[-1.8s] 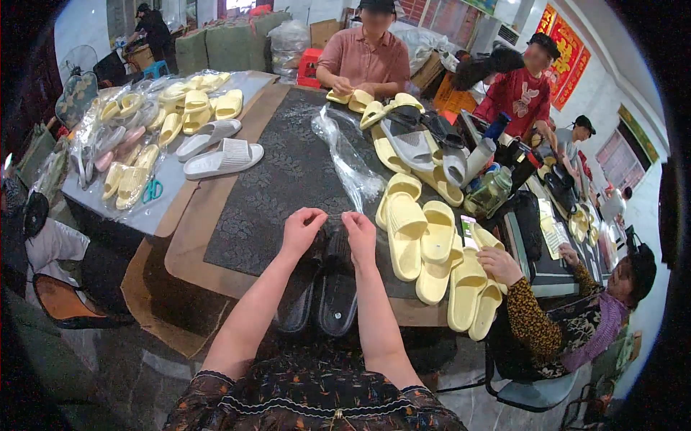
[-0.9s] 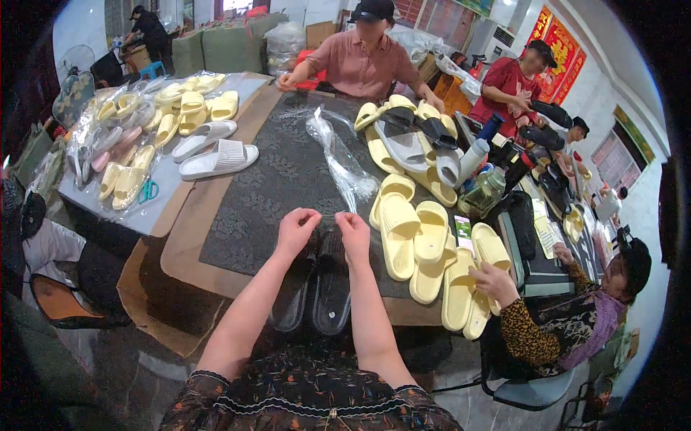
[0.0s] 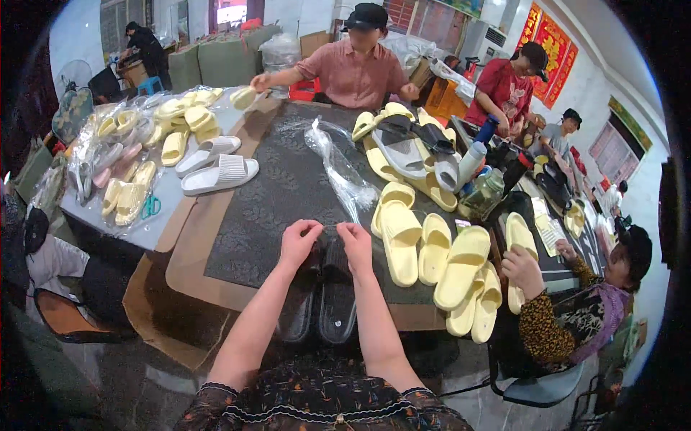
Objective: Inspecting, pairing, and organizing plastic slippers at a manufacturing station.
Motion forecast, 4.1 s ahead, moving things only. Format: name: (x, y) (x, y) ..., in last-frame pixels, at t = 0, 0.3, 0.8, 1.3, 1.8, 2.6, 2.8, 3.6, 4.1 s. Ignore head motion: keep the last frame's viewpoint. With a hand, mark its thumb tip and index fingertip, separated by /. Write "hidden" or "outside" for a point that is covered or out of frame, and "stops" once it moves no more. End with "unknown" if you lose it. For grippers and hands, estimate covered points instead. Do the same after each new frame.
right hand: (339, 225)/(337, 225) (339, 225)/(338, 227) (341, 226)/(340, 226) (337, 229)/(337, 228) (330, 228)/(329, 229) (334, 226)/(334, 227) (329, 227)/(328, 229) (320, 230)/(321, 230) (333, 225)/(331, 226)

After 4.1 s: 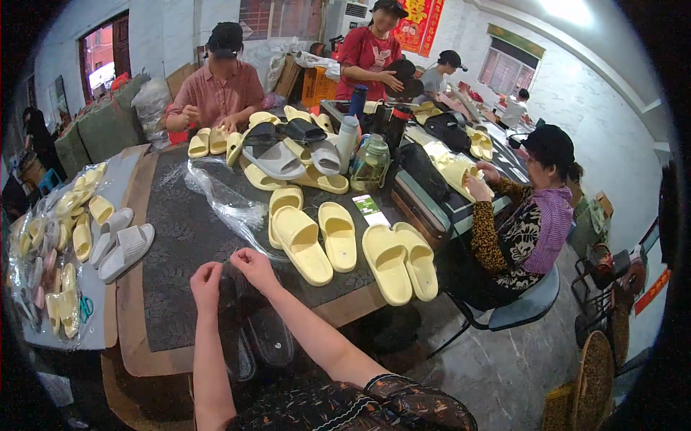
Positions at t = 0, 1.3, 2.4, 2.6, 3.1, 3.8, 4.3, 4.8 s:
left hand: (217, 266)/(219, 266) (223, 268)/(222, 267) (222, 268)/(222, 267) (221, 268)/(222, 267) (220, 265)/(219, 264) (223, 269)/(223, 269) (215, 266)/(218, 262) (130, 260)/(111, 246)
right hand: (233, 258)/(233, 259) (232, 257)/(233, 259) (231, 261)/(233, 262) (234, 258)/(235, 259) (235, 257)/(235, 258) (229, 263)/(231, 264) (243, 249)/(244, 244) (241, 327)/(245, 311)

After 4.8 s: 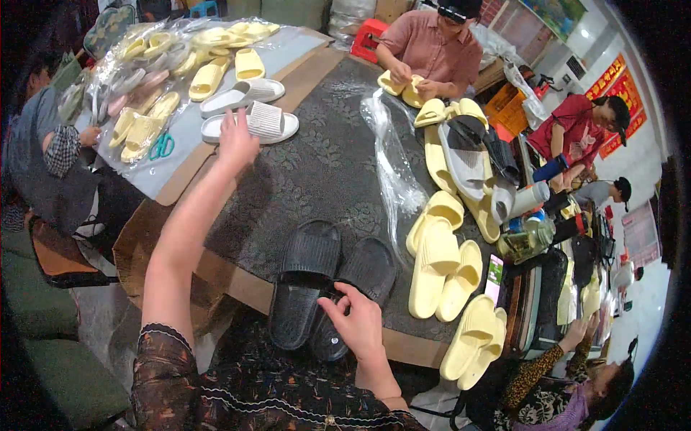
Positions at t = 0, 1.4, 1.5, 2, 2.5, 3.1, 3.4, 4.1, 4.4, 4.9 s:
pair of black slippers: (327, 287) (450, 311) (464, 308) (474, 339) stops
pair of light gray slippers: (250, 112) (266, 238) (287, 260) (332, 298) stops
left hand: (251, 136)/(240, 108) (266, 228)/(251, 197) (290, 254)/(276, 220) (320, 313)/(326, 272) (331, 251)/(336, 231) (326, 297)/(333, 293) (353, 266)/(356, 259) (346, 262)/(344, 255) stops
right hand: (324, 303)/(338, 288) (458, 310)/(464, 318) (475, 300)/(479, 310) (432, 309)/(437, 303) (365, 258)/(369, 253) (351, 305)/(354, 303) (361, 265)/(364, 262) (355, 265)/(355, 262) (361, 262)/(361, 261) (361, 262)/(363, 260)

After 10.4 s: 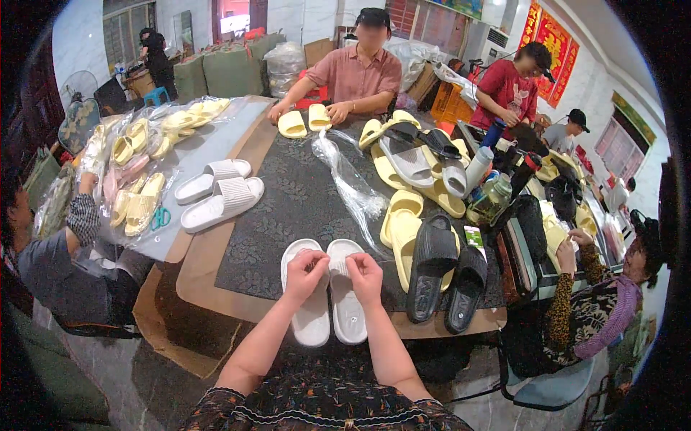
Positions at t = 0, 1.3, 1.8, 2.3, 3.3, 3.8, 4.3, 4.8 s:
pair of light gray slippers: (327, 292) (327, 292) (327, 292) (327, 292) (326, 288) (324, 296) (476, 288) (498, 278)
pair of light gray slippers: (219, 196) (219, 196) (219, 196) (219, 196) (227, 193) (246, 230) (299, 289) (319, 294)
left hand: (327, 262)/(326, 259) (331, 264)/(329, 260) (326, 258)/(325, 256) (323, 255)/(324, 255) (220, 198)/(208, 180) (239, 220)/(232, 217) (299, 284)/(283, 275) (319, 292)/(299, 283)
right hand: (348, 260)/(348, 259) (348, 259)/(348, 259) (347, 261)/(348, 255) (338, 303)/(346, 293) (322, 289)/(339, 288) (333, 304)/(348, 304) (482, 296)/(489, 301) (504, 281)/(507, 287)

